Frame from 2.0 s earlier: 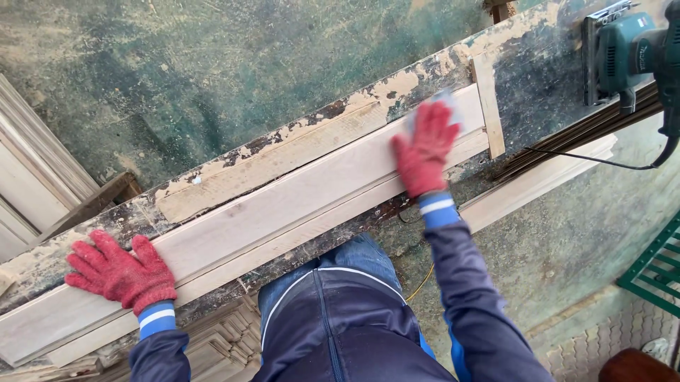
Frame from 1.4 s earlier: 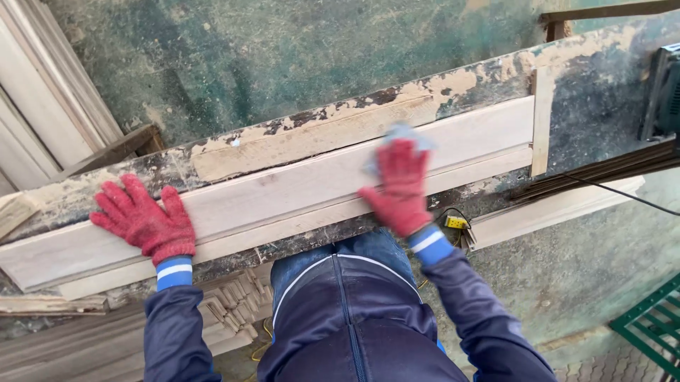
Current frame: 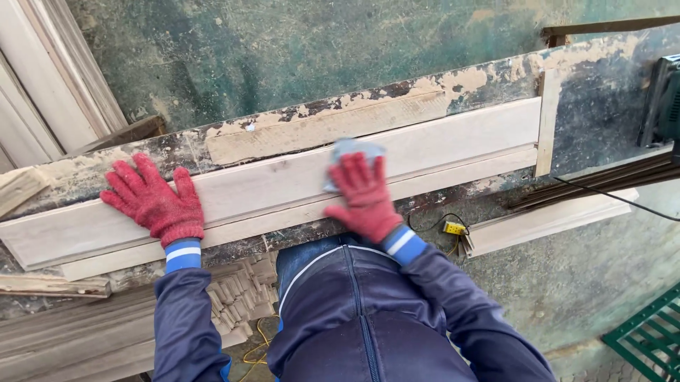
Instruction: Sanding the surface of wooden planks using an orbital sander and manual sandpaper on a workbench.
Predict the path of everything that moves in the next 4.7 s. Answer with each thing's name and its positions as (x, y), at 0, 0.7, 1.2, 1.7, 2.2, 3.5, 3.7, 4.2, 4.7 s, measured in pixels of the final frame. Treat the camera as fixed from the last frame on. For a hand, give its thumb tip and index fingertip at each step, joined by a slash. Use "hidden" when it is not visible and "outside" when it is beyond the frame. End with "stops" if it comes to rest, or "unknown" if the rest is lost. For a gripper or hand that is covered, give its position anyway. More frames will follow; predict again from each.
blue-grey sandpaper piece: (354, 164) (245, 193) (230, 202) (66, 270) (31, 278) outside (33, 275) outside outside
left hand: (183, 171)/(140, 154) (164, 182)/(119, 166) (39, 270)/(5, 259) (34, 275)/outside (28, 274)/outside (16, 279)/outside (14, 279)/outside outside outside
right hand: (319, 211)/(329, 165) (239, 249)/(227, 204) (219, 249)/(221, 202) (78, 324)/(66, 276) (49, 329)/(33, 284) (24, 311)/outside (53, 327)/(38, 281) (2, 340)/outside (11, 311)/outside

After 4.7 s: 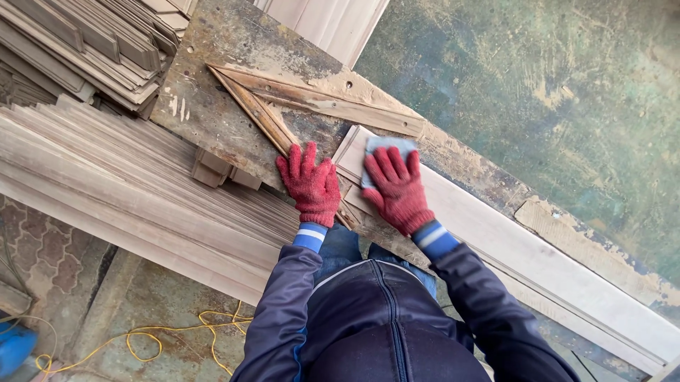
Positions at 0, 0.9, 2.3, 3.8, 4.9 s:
blue-grey sandpaper piece: (389, 160) (422, 168) (354, 148) (491, 211) (552, 241)
left hand: (333, 162)/(331, 160) (332, 159)/(331, 156) (326, 154)/(325, 153) (336, 158)/(335, 157) (530, 209)/(518, 183)
right hand: (361, 199)/(365, 157) (388, 196)/(399, 162) (332, 181)/(331, 149) (451, 217)/(474, 196) (523, 266)/(541, 241)

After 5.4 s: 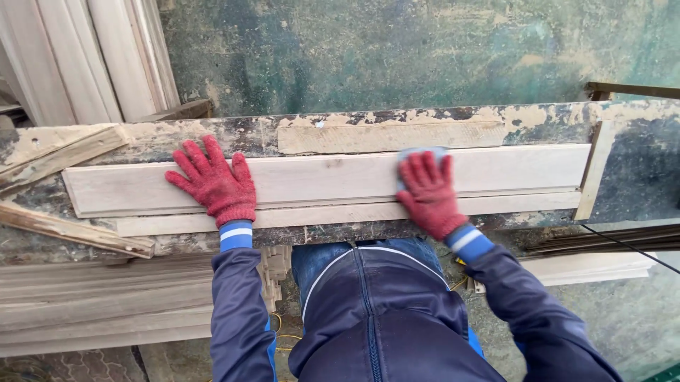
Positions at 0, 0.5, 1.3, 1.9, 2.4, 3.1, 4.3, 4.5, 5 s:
blue-grey sandpaper piece: (423, 168) (524, 159) (561, 154) (542, 168) (497, 165) (384, 178) (591, 161) (486, 161) (346, 175)
left hand: (243, 155)/(208, 137) (240, 153)/(207, 136) (244, 151)/(216, 130) (246, 151)/(218, 132) (245, 154)/(217, 134) (249, 151)/(220, 130) (241, 152)/(214, 130) (236, 149)/(208, 129) (47, 178)/(0, 173)
right hand: (395, 194)/(397, 163) (497, 164)/(517, 142) (530, 155)/(562, 137) (513, 174)/(544, 155) (467, 170)/(498, 147) (373, 197)/(377, 167) (576, 149)/(602, 146) (448, 167)/(478, 145) (328, 195)/(327, 167)

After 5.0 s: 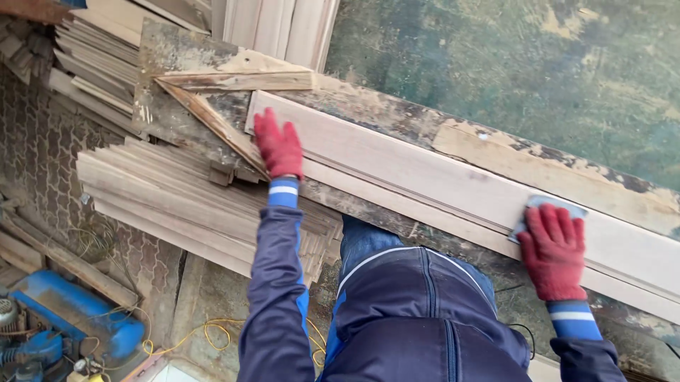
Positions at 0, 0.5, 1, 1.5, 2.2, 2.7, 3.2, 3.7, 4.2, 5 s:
blue-grey sandpaper piece: (548, 222) (331, 146) (333, 159) (253, 145) (271, 142) (287, 166) (249, 159) (369, 191) (224, 137) (167, 128)
long pale wooden plank: (467, 193) (486, 206) (499, 210) (499, 225) (515, 227) (498, 226) (491, 219) (503, 224) (493, 228) (503, 231)
left hand: (289, 122)/(261, 106) (258, 104)/(259, 119) (221, 122)/(223, 95) (120, 71)/(163, 40) (121, 73)/(163, 47) (108, 75)/(142, 49) (114, 80)/(148, 52) (121, 85)/(158, 55) (131, 88)/(171, 57) (137, 88)/(177, 58)
right hand: (516, 231)/(528, 206) (313, 163)/(310, 140) (304, 181)/(315, 149) (230, 175)/(224, 129) (249, 161)/(245, 117) (259, 187)/(269, 145) (227, 181)/(227, 135) (332, 209)/(352, 167) (198, 181)/(199, 130) (156, 167)/(137, 120)

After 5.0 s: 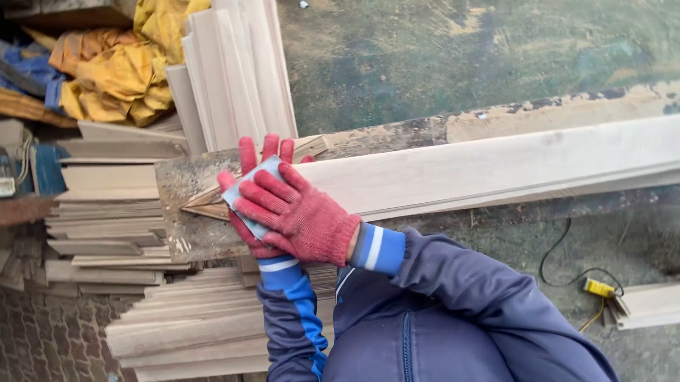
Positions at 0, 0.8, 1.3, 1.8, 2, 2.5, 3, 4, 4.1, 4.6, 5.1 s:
blue-grey sandpaper piece: (258, 195) (450, 151) (530, 142) (623, 150) (548, 165) (342, 184) (303, 187) (401, 170) (387, 177) (373, 174) (395, 165)
long pale wooden plank: (526, 166) (562, 146) (544, 153) (563, 154) (576, 167) (541, 165) (507, 174) (501, 166) (501, 167) (502, 167) (520, 154)
left hand: (223, 174)/(249, 134) (250, 174)/(279, 128) (242, 176)/(268, 130) (233, 189)/(261, 141) (243, 187)/(271, 143) (211, 192)/(237, 148) (210, 184)/(235, 145) (210, 189)/(236, 149) (212, 189)/(239, 150) (207, 193)/(236, 152) (199, 197)/(227, 146)
right hand: (257, 236)/(235, 198) (438, 191)/(433, 151) (503, 174)/(513, 134) (596, 171)/(613, 135) (521, 191)/(532, 153) (334, 231)/(321, 187) (294, 234)/(280, 190) (380, 200)/(383, 157) (364, 206)/(364, 165) (350, 199)/(351, 156) (372, 183)/(372, 139)

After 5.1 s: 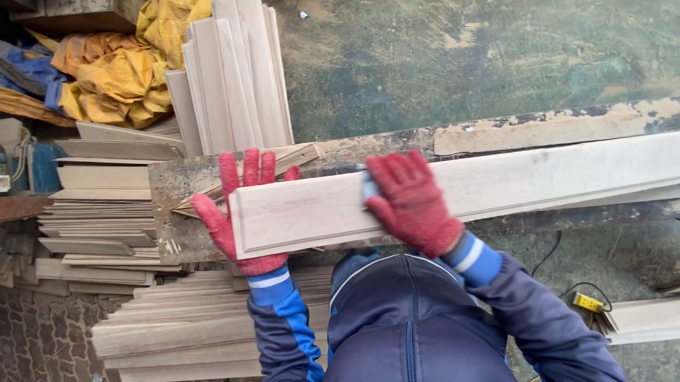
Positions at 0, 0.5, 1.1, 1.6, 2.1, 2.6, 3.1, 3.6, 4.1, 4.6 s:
blue-grey sandpaper piece: (389, 185) (444, 195) (436, 192) (407, 193) (495, 187) (549, 188) (549, 189) (535, 183) (585, 176) (653, 175)
long pale wooden plank: (510, 185) (520, 203) (522, 184) (528, 186) (504, 186) (501, 194) (534, 193) (514, 192) (525, 188) (537, 194)
left hand: (195, 204)/(226, 157) (327, 263)/(332, 244) (336, 211)/(323, 213) (339, 206)/(325, 204) (328, 210)/(320, 212) (331, 217)/(316, 218) (376, 212)/(355, 211) (375, 214)/(353, 212) (400, 217)/(366, 205) (422, 252)/(351, 231)
right hand: (365, 201)/(367, 158) (420, 232)/(427, 175) (419, 223)/(408, 190) (393, 229)/(392, 182) (471, 212)/(480, 168) (527, 213)/(535, 172) (534, 221)/(532, 176) (526, 215)/(522, 174) (560, 200)/(577, 163) (628, 193)/(643, 159)

